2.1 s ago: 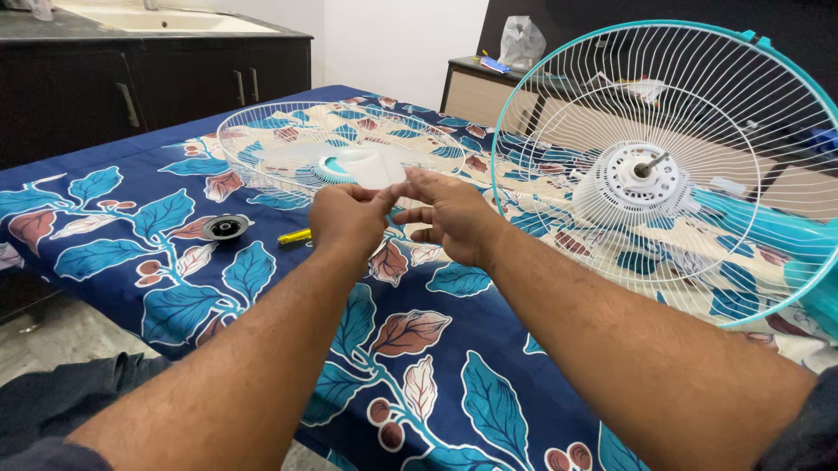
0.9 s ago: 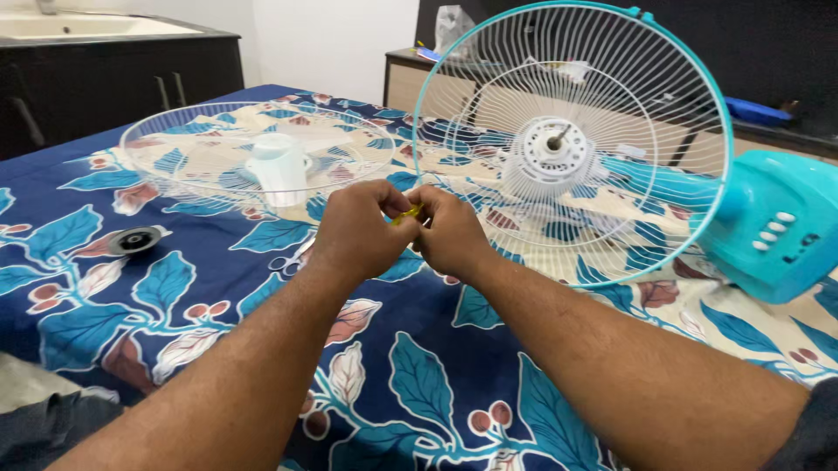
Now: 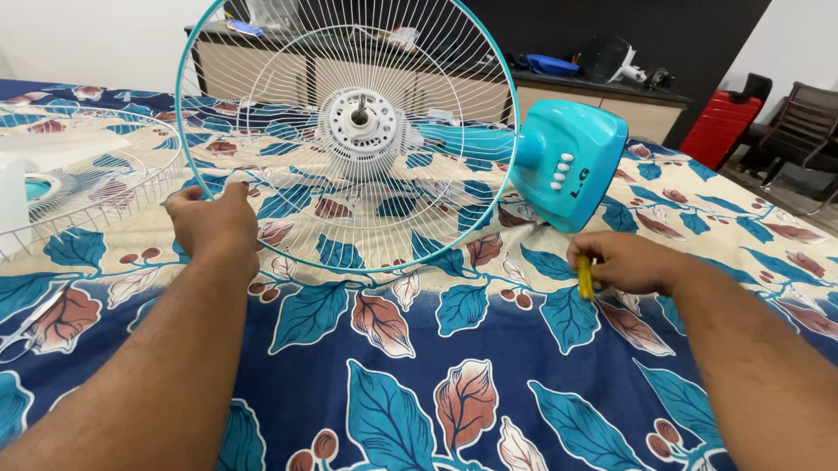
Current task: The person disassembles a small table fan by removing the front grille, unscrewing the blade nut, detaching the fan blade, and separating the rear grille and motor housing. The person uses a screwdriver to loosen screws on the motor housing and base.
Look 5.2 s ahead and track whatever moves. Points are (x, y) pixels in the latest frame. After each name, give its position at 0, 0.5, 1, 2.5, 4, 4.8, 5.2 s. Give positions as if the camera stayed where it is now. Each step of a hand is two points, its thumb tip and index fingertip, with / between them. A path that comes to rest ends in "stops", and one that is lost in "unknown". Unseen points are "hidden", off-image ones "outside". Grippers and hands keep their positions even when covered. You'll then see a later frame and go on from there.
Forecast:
teal-rimmed rear fan grille: (356, 120) (346, 120) (358, 116) (367, 131) stops
left hand: (244, 188)/(196, 193) (229, 194)/(235, 202) (163, 187)/(234, 190) (361, 192)/(346, 105) (377, 194)/(342, 119) (377, 193)/(342, 126) (373, 197)/(343, 131)
right hand: (589, 276)/(573, 273) (486, 201)/(485, 202) (481, 212)/(481, 198) (357, 166)/(396, 122) (375, 157)/(389, 134) (381, 153)/(387, 131) (382, 152)/(386, 134)

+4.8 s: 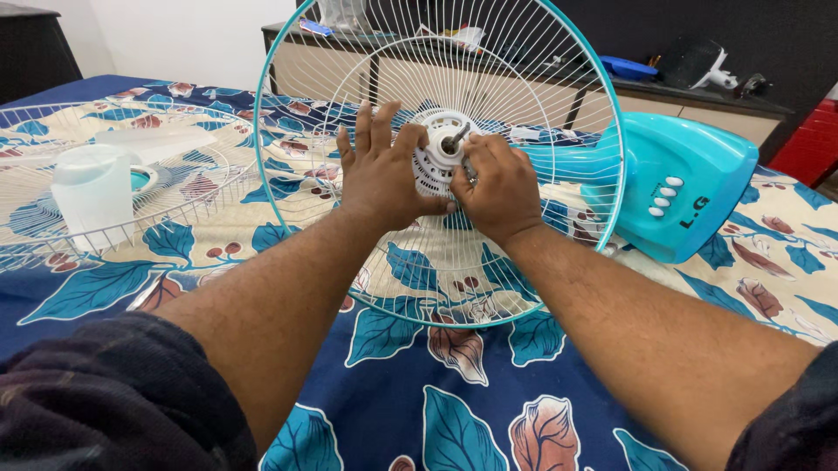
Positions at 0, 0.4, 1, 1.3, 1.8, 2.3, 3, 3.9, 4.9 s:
white plastic lock nut: (448, 147) (446, 147) (442, 145) (439, 145) (433, 144) (431, 146) (437, 143) (429, 144) (431, 150)
left hand: (450, 213)/(420, 140) (446, 216)/(420, 145) (445, 229)/(397, 120) (438, 235)/(393, 116) (420, 232)/(386, 108) (286, 169)/(262, 153) (309, 239)/(305, 173) (305, 230)/(300, 173) (306, 227)/(299, 174)
right hand: (458, 169)/(466, 147) (460, 169)/(465, 150) (415, 156)/(463, 137) (421, 155)/(453, 134) (447, 171)/(423, 116) (414, 153)/(457, 143) (417, 148)/(456, 136) (409, 148)/(451, 137) (420, 166)/(447, 132)

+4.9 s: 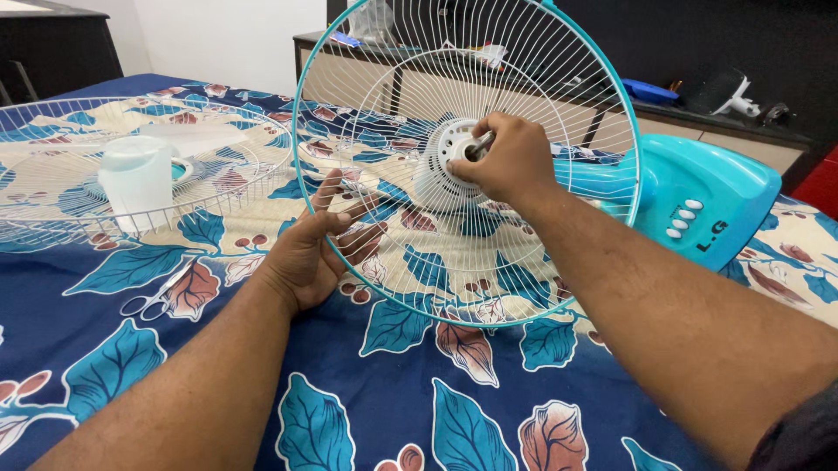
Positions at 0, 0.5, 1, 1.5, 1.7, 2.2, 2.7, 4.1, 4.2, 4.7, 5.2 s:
right hand: (451, 169)/(479, 139) (491, 162)/(465, 140) (465, 176)/(462, 145) (455, 174)/(487, 152) (477, 167)/(463, 137) (458, 174)/(489, 159) (462, 168)/(481, 139) (462, 167)/(461, 142) (481, 151)/(481, 116) (459, 173)/(452, 146) (463, 179)/(470, 136)

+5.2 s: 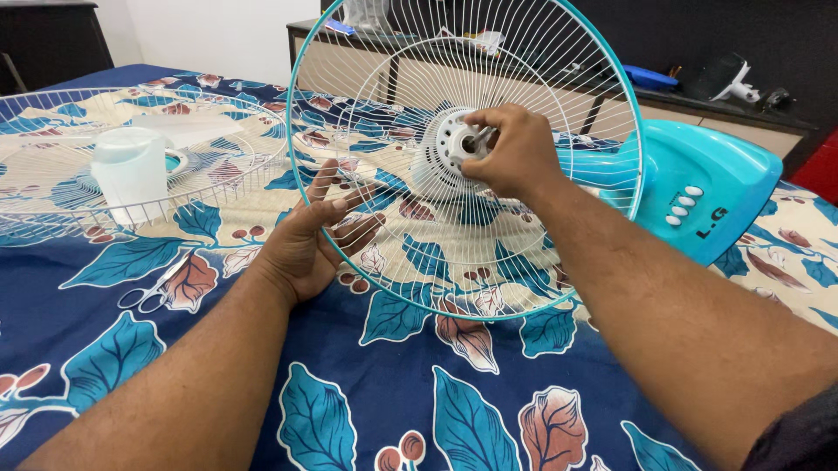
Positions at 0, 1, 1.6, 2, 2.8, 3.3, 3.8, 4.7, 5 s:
right hand: (464, 167)/(470, 123) (453, 155)/(493, 136) (457, 158)/(489, 135) (471, 169)/(479, 117) (463, 165)/(480, 127) (459, 163)/(486, 137) (456, 166)/(486, 135) (488, 150)/(487, 124) (453, 159)/(492, 139)

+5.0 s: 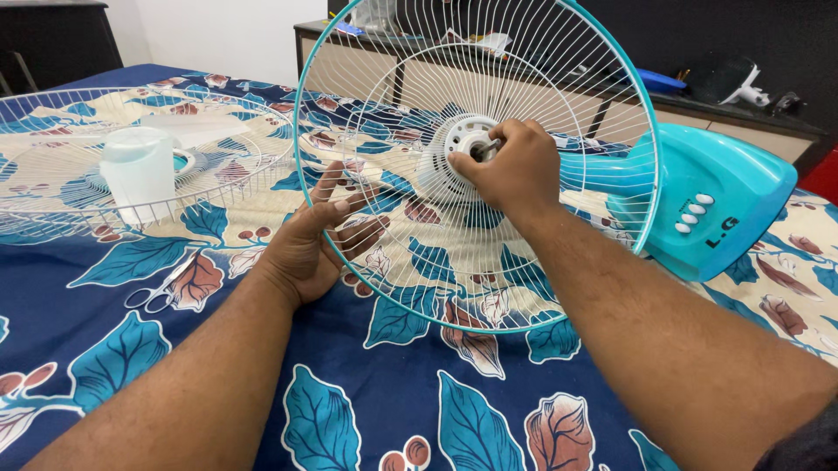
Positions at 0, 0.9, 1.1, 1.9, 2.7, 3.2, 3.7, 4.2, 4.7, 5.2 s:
teal-rimmed rear fan grille: (477, 150) (478, 161) (474, 168) (482, 159) (513, 187) (453, 49) (381, 87) (401, 120) (396, 128) (396, 128)
white plastic lock nut: (478, 150) (483, 160) (479, 169) (783, 190) hidden hidden hidden hidden (804, 228) (444, 262)
teal fan body with white motor: (604, 175) (604, 175) (604, 175) (604, 175) (607, 168) (617, 167) (620, 167) (618, 168) stops
left hand: (345, 205)/(338, 164) (329, 206)/(335, 161) (321, 206)/(331, 162) (315, 185)/(320, 151) (325, 199)/(339, 153) (287, 118)/(316, 119) (351, 98)/(351, 108) (375, 122)/(369, 132) (377, 174)/(376, 173) (436, 219)/(444, 227)
right hand: (455, 163)/(494, 143) (464, 181)/(473, 130) (467, 191)/(461, 157) (757, 177)/(799, 162) (700, 224)/(726, 250) (703, 236)/(732, 254) (703, 240)/(732, 259) (702, 240)/(734, 266) (791, 215)/(801, 215) (445, 248)/(436, 231)

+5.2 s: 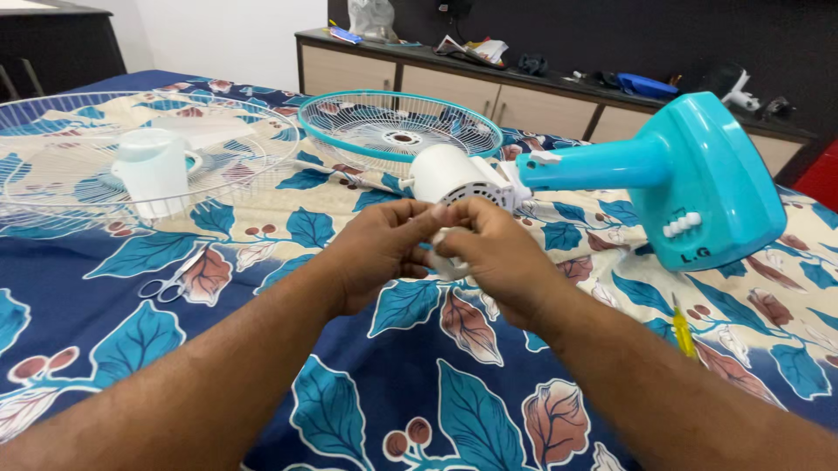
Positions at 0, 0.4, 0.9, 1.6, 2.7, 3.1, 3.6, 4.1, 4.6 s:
yellow screwdriver: (682, 330) (682, 330) (682, 330) hidden (804, 244) (566, 249) (404, 259) (301, 257) (301, 257)
white plastic lock nut: (446, 254) (277, 259) (108, 286) stops
teal fan body with white motor: (605, 165) (605, 165) (605, 165) (607, 170) (585, 183) (592, 183) stops
left hand: (439, 215)/(445, 223) (272, 241)/(277, 240) (100, 276)/(83, 266) (428, 237)/(423, 244) (442, 226)/(446, 233) (457, 233)/(449, 280) (361, 230)/(364, 249) (317, 194)/(273, 187) (458, 254)/(423, 173)
right hand: (447, 242)/(438, 227) (307, 280)/(314, 241) (279, 343)/(286, 288) (503, 243)/(516, 238) (727, 236)/(781, 239) (546, 263)/(568, 239) (450, 284)/(468, 260) (506, 191)/(525, 192) (550, 195)/(533, 184)

